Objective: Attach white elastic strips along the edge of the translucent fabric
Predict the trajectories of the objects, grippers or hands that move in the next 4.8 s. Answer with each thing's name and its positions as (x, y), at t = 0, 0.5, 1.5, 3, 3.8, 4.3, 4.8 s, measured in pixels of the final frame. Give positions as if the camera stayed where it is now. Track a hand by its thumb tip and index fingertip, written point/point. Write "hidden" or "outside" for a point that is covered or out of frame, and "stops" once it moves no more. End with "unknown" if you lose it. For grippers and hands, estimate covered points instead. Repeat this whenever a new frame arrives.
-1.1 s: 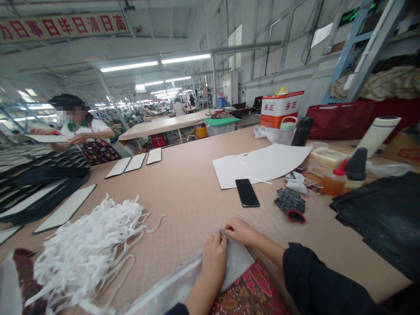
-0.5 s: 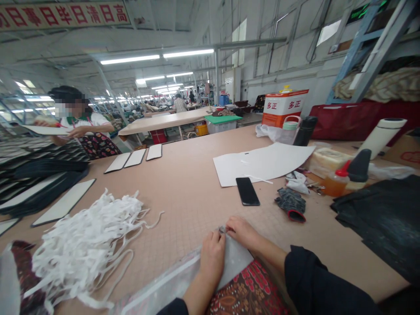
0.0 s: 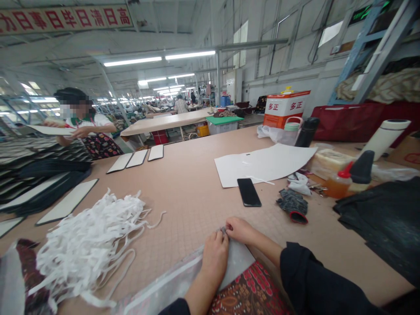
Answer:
red patterned fabric with translucent white edge: (228, 280) (229, 280) (214, 288) outside outside outside outside
left hand: (223, 245)/(227, 235) (224, 244)/(227, 236) (201, 265)/(204, 262) outside outside outside outside
right hand: (230, 231)/(229, 232) (229, 230)/(227, 229) (227, 247)/(222, 249) outside outside (148, 306)/(146, 312) (133, 314)/outside

